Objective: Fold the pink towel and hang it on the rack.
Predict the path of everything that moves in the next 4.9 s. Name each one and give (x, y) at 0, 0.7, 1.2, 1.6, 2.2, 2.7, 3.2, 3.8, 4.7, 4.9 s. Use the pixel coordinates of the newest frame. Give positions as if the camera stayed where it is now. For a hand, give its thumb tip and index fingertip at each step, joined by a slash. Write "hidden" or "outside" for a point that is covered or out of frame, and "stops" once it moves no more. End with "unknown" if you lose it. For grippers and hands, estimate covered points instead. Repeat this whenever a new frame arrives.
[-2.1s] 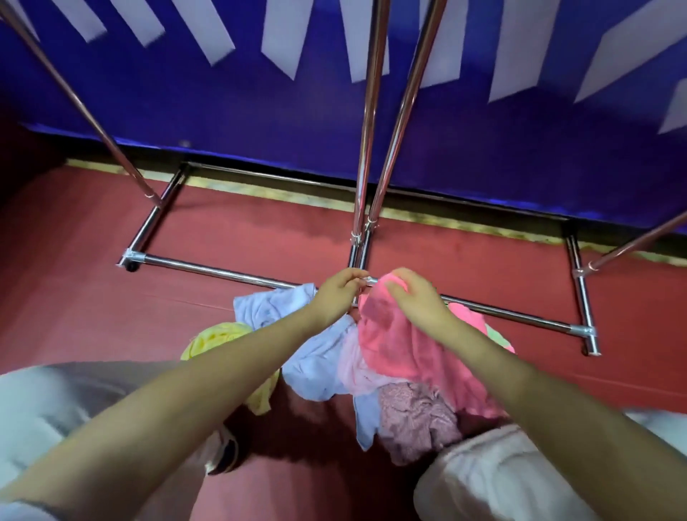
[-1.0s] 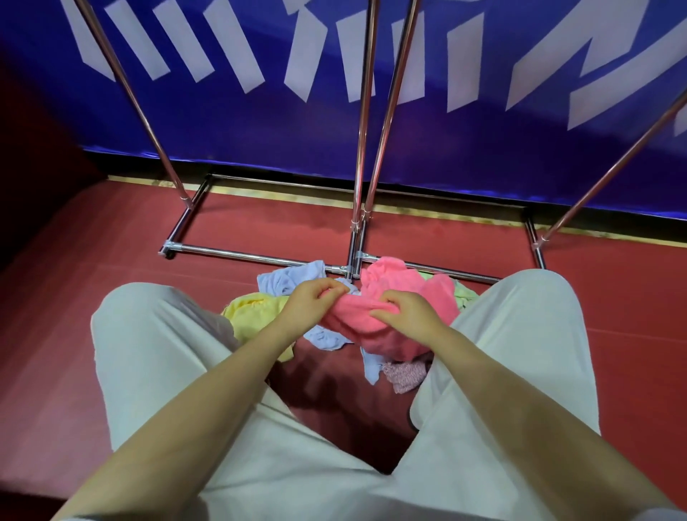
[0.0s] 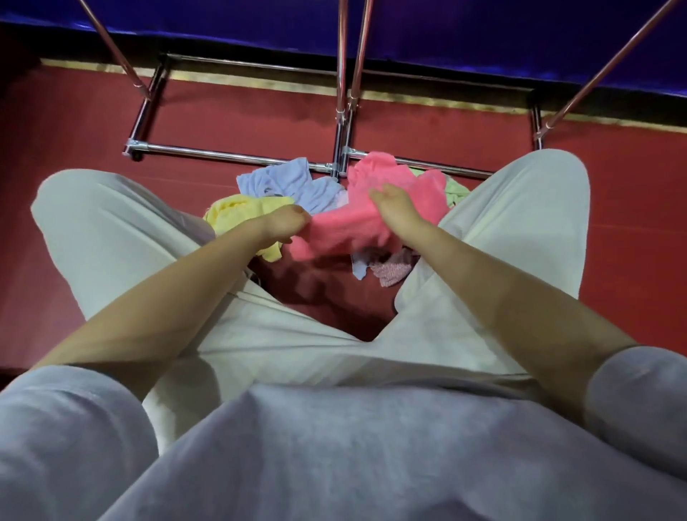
pink towel: (346, 230) (351, 227) (329, 214) (307, 208) (333, 231) (354, 223) (311, 190) (325, 227) (349, 231) (348, 233)
left hand: (307, 220)/(311, 227) (336, 198)/(349, 197) (305, 158)/(314, 160) (226, 133)/(231, 134) (301, 153)/(288, 174) (339, 187)/(343, 192) (276, 138)/(281, 142) (271, 168)/(281, 168) (331, 192)/(346, 190) (333, 190)/(336, 202)
right hand: (371, 189)/(361, 196) (352, 187)/(346, 192) (341, 190)/(342, 194) (343, 210)/(366, 216) (350, 189)/(347, 193) (361, 174)/(353, 177) (345, 195)/(354, 210) (356, 185)/(351, 185) stops

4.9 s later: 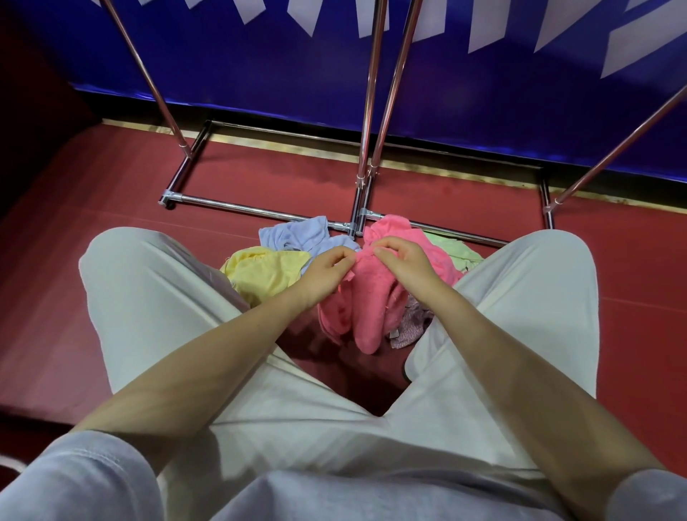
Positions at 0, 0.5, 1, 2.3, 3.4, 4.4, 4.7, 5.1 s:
pink towel: (365, 298) (341, 277) (333, 273) (344, 288) (348, 287) (362, 280) (360, 280) (351, 276)
left hand: (353, 256)/(355, 268) (311, 225)/(317, 233) (261, 214)/(271, 217) (332, 251)/(334, 251) (341, 237)/(348, 239) (361, 231)/(367, 224) (367, 233)/(370, 219) (344, 215)/(352, 209)
right hand: (376, 251)/(368, 251) (366, 258)/(377, 271) (376, 262)/(395, 273) (376, 260)/(371, 244) (363, 253)/(363, 253) (370, 229)/(368, 236) (370, 225)/(364, 232) (356, 236)/(361, 251)

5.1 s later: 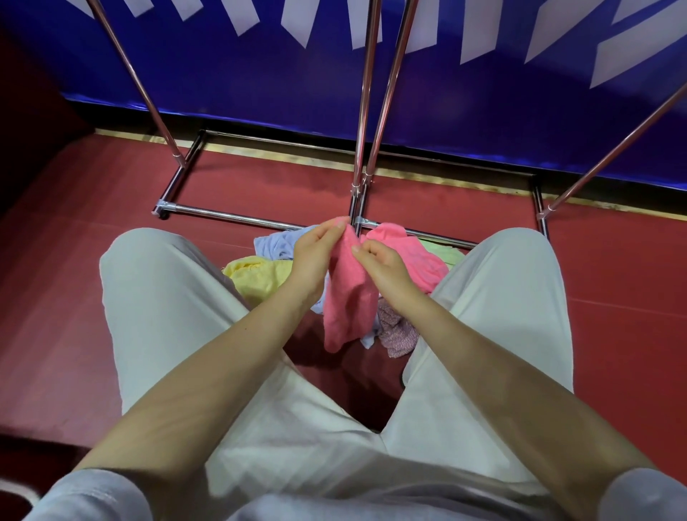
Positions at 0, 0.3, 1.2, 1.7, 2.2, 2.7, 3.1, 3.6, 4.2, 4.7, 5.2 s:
pink towel: (348, 288) (324, 283) (296, 278) (306, 277) (320, 267) (340, 297) (327, 277) (326, 273) (327, 261) (346, 265) (350, 272)
left hand: (340, 227)/(348, 221) (301, 212)/(311, 206) (235, 200)/(245, 195) (229, 198)/(238, 194) (233, 202)/(243, 198) (254, 216)/(258, 213) (250, 217)/(253, 216) (245, 209)/(252, 203) (232, 204)/(242, 197) (247, 214)/(260, 224) (317, 222)/(325, 217)
right hand: (352, 248)/(357, 263) (342, 293)/(360, 302) (361, 324)/(362, 321) (381, 282)/(390, 289) (401, 254)/(416, 267) (390, 264)/(405, 274) (403, 282)/(423, 286) (413, 267)/(415, 248) (416, 245)/(417, 253) (432, 223)/(436, 231) (393, 227)/(389, 217)

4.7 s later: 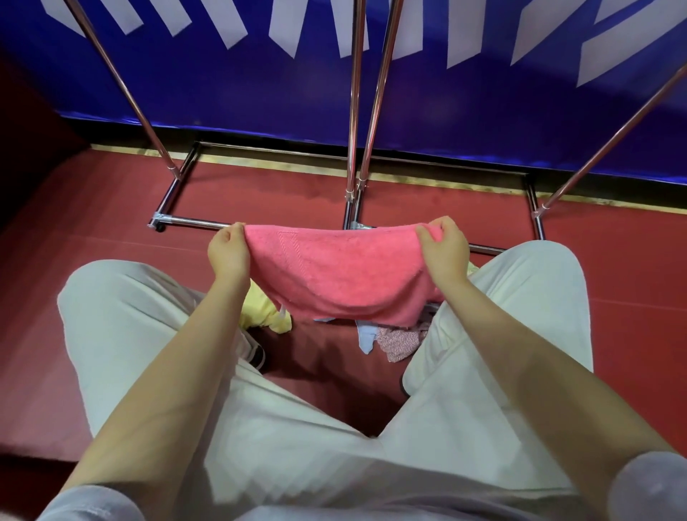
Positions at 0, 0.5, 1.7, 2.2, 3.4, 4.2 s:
pink towel: (338, 272) (343, 278) (351, 278) (355, 284) (333, 262) (326, 279)
left hand: (239, 225)/(252, 235) (308, 230)/(315, 225) (341, 227)/(350, 225) (341, 226)/(350, 221) (309, 203)/(321, 198) (298, 219)/(308, 216)
right hand: (422, 227)/(427, 235) (384, 232)/(379, 223) (361, 233)/(355, 230) (358, 233)/(356, 234) (355, 254)/(372, 263) (367, 254)/(378, 246)

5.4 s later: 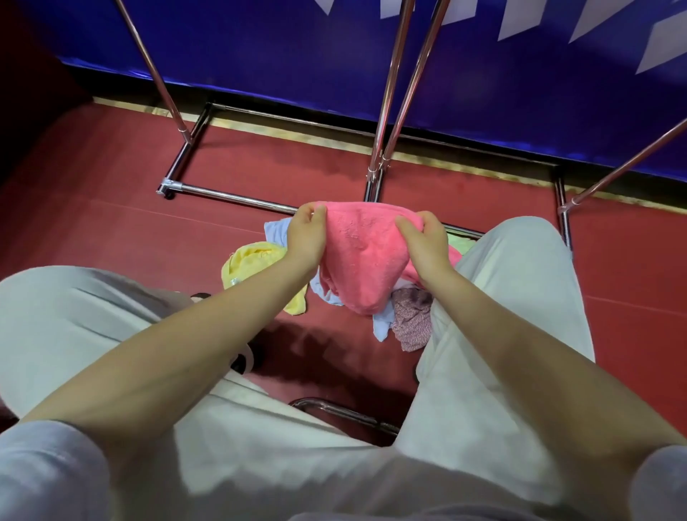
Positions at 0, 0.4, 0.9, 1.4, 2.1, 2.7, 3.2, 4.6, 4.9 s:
pink towel: (363, 252) (381, 271) (387, 243) (386, 258) (355, 208) (336, 218) (358, 113) outside outside
left hand: (319, 206)/(326, 208) (362, 214)/(369, 211) (374, 201)/(384, 195) (384, 192)/(386, 186) (331, 133)/(344, 134) (264, 130)/(277, 140) (253, 17)/(265, 10) outside unknown
right hand: (398, 219)/(405, 228) (391, 212)/(393, 219) (388, 206)/(405, 191) (397, 195)/(396, 192) (356, 244)/(352, 238) (353, 240)/(351, 232) (383, 120)/(377, 117) outside outside

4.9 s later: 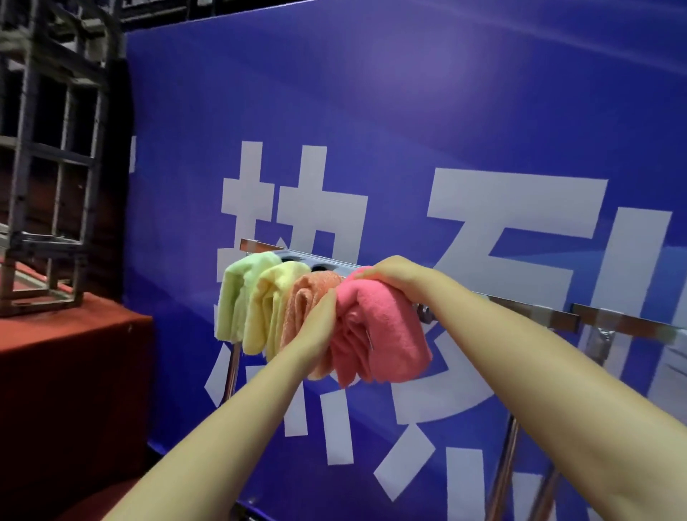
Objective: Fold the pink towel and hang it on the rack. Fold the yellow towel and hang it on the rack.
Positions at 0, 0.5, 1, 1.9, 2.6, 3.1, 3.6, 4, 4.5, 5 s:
pink towel: (376, 328) (367, 342) (367, 340) (355, 399) (355, 399) (355, 399) (355, 399) (355, 399) (355, 399) hidden
left hand: (350, 286)/(370, 308) (358, 294)/(372, 303) (353, 292)/(357, 279) outside outside outside outside outside outside outside
right hand: (348, 278)/(357, 287) (375, 279)/(381, 295) (402, 304)/(390, 296) outside outside outside outside outside outside outside

